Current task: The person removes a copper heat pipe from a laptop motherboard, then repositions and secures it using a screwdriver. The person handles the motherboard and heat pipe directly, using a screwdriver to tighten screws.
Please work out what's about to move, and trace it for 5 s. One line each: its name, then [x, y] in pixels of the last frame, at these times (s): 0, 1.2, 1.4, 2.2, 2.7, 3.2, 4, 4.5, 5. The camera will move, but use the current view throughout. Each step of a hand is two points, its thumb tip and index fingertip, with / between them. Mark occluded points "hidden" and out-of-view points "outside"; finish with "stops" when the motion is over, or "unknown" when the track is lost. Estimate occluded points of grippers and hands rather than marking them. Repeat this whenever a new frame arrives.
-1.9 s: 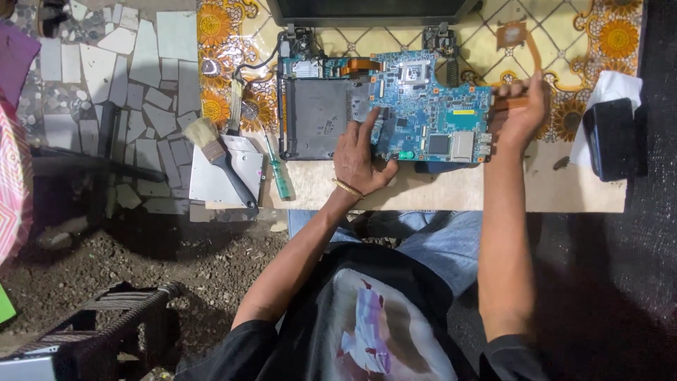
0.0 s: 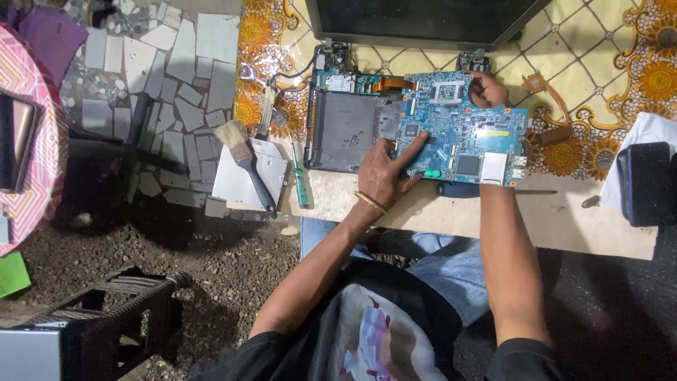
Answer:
blue laptop motherboard: [461, 131] [325, 172] [349, 177] [371, 167] [408, 153] [398, 153] [401, 152] [402, 146] [388, 148]
left hand: [423, 171]/[423, 134] [305, 218]/[343, 218] [336, 220]/[354, 221] [356, 201]/[362, 216] [358, 187]/[360, 184] [352, 183]/[353, 171] [352, 185]/[354, 169] [355, 187]/[356, 171] [342, 188]/[343, 176]
right hand: [463, 83]/[459, 72] [455, 181]/[454, 173] [436, 218]/[434, 220] [458, 214]/[433, 204] [429, 198]/[445, 168] [425, 198]/[439, 172] [448, 184]/[439, 167] [451, 180]/[436, 166] [443, 193]/[438, 177]

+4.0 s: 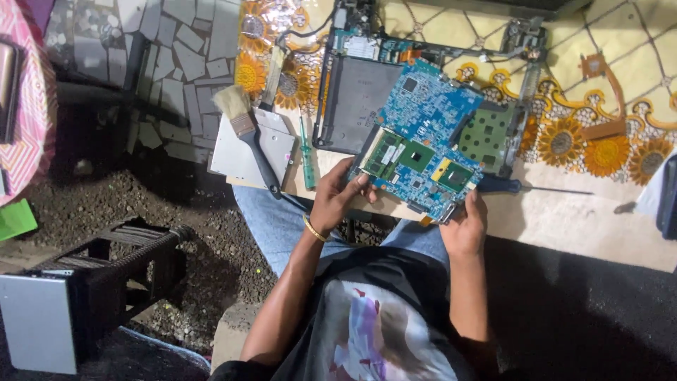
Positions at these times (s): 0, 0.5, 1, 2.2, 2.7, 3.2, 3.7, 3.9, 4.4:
blue laptop motherboard: [423, 142] [425, 136] [410, 137] [416, 139] stops
copper heat pipe: [617, 93] [617, 93] [617, 93] [518, 225] [495, 179] [487, 152] stops
left hand: [364, 175]/[368, 156] [367, 176]/[370, 158] [353, 177]/[356, 163] [362, 178]/[360, 171] stops
right hand: [473, 185]/[464, 163] [477, 182]/[462, 163] [466, 196]/[462, 176] [595, 194]/[550, 194] [517, 115]/[503, 125] [495, 114]/[496, 95] [493, 119]/[498, 93] [488, 122]/[497, 95] [486, 121]/[496, 96]

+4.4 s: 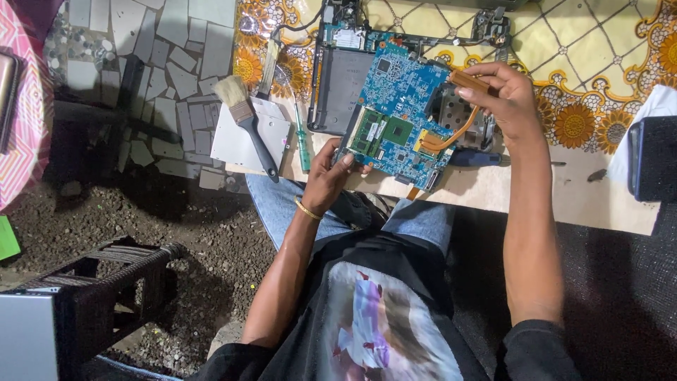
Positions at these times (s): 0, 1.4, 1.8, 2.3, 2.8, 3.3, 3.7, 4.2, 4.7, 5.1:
blue laptop motherboard: [402, 116] [404, 119] [403, 119] [400, 132] [398, 192] [411, 184] [385, 109] [386, 103] stops
copper heat pipe: [463, 126] [462, 128] [463, 130] [481, 152] [462, 226] [441, 233] [459, 214] [455, 221] [449, 210] [421, 178]
left hand: [353, 156]/[353, 148] [354, 157]/[353, 149] [353, 158]/[352, 148] [339, 155]/[349, 147] [332, 145]/[339, 158] [361, 200]/[355, 182] [349, 137]/[341, 123] [346, 127]/[337, 114] [385, 202]/[385, 196] [384, 205]/[389, 201]
right hand: [460, 94]/[467, 72] [459, 92]/[462, 74] [460, 95]/[464, 77] [510, 122]/[500, 120] [473, 184]/[472, 170] [457, 195]/[463, 194] [473, 180]/[471, 160] [464, 194]/[468, 171] [465, 187]/[459, 161] [435, 174]/[423, 154]

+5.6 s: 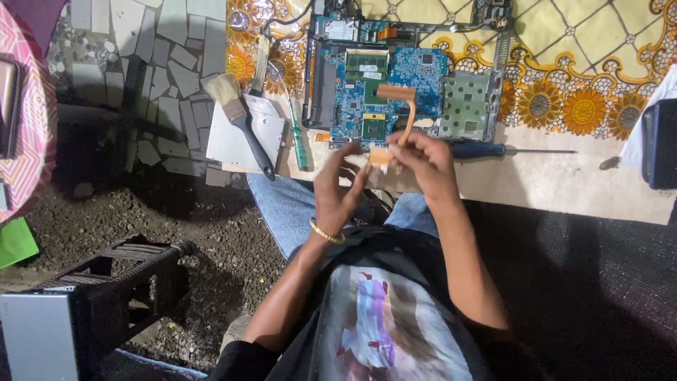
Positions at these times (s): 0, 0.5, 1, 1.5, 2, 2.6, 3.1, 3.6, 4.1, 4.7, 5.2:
copper heat pipe: [408, 123] [392, 90] [397, 92] [396, 92] [393, 94] [395, 92] [396, 129] [407, 151] [390, 148] [405, 145] [404, 145]
left hand: [368, 167]/[362, 145] [376, 140]/[374, 114] [378, 137]/[377, 115] [351, 143]/[355, 125] [346, 156]/[350, 133] [346, 155]/[350, 133] [330, 130]/[341, 105] [401, 184]/[403, 165] [402, 186]/[406, 175] [377, 132]/[372, 120] [371, 143]/[372, 114]
right hand: [390, 147]/[389, 138] [384, 109]/[381, 104] [394, 104]/[400, 92] [398, 104]/[401, 92] [396, 103]/[399, 92] [395, 97]/[395, 88] [398, 119]/[394, 117] [402, 141]/[399, 142] [387, 174]/[381, 165] [430, 141]/[435, 96] [430, 141]/[445, 126]

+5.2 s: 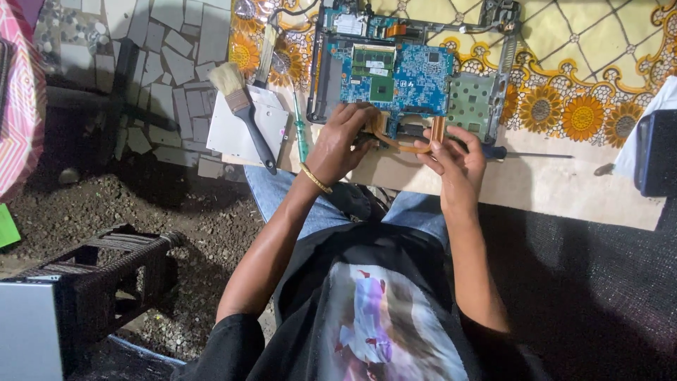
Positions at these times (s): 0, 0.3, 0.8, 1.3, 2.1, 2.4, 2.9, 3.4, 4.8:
left hand: [375, 142]/[378, 113] [376, 136]/[381, 119] [372, 134]/[379, 122] [366, 140]/[366, 125] [363, 141]/[373, 125] stops
right hand: [433, 143]/[449, 129] [434, 151]/[446, 131] [433, 149]/[446, 132] [435, 149]/[447, 137] [439, 147]/[449, 135] [438, 148]/[447, 136] [435, 148]/[446, 137] [436, 149]/[445, 138] [449, 160]/[451, 150]

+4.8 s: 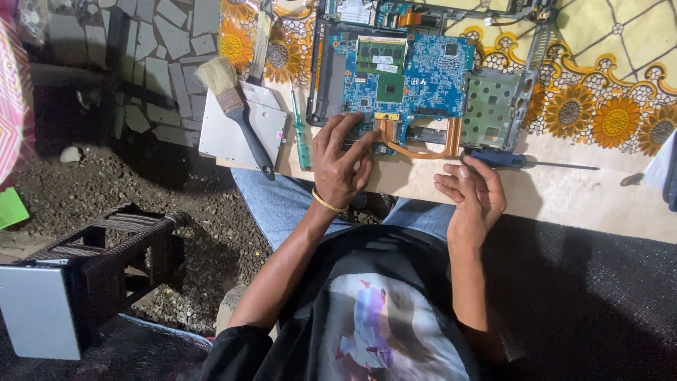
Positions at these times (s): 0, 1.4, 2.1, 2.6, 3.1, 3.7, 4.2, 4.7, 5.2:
dark blue-handled screwdriver: [529, 162] [529, 162] [535, 171] [508, 210] [385, 258] [412, 235] [394, 242] [387, 237] [387, 240]
left hand: [371, 153]/[380, 130] [453, 183]/[454, 162] [536, 173]/[537, 168] [482, 217]/[491, 208] [401, 285]/[399, 260] [399, 265]/[392, 225] [371, 267]/[370, 249] [361, 258]/[362, 242] [361, 260]/[364, 244]
right hand: [463, 170]/[466, 158] [620, 172]/[618, 168] [571, 128]/[581, 120] [572, 117]/[576, 110] [502, 160]/[512, 156] [484, 187]/[481, 185] [476, 179]/[473, 185] [466, 184]/[464, 190] [466, 186]/[464, 192]

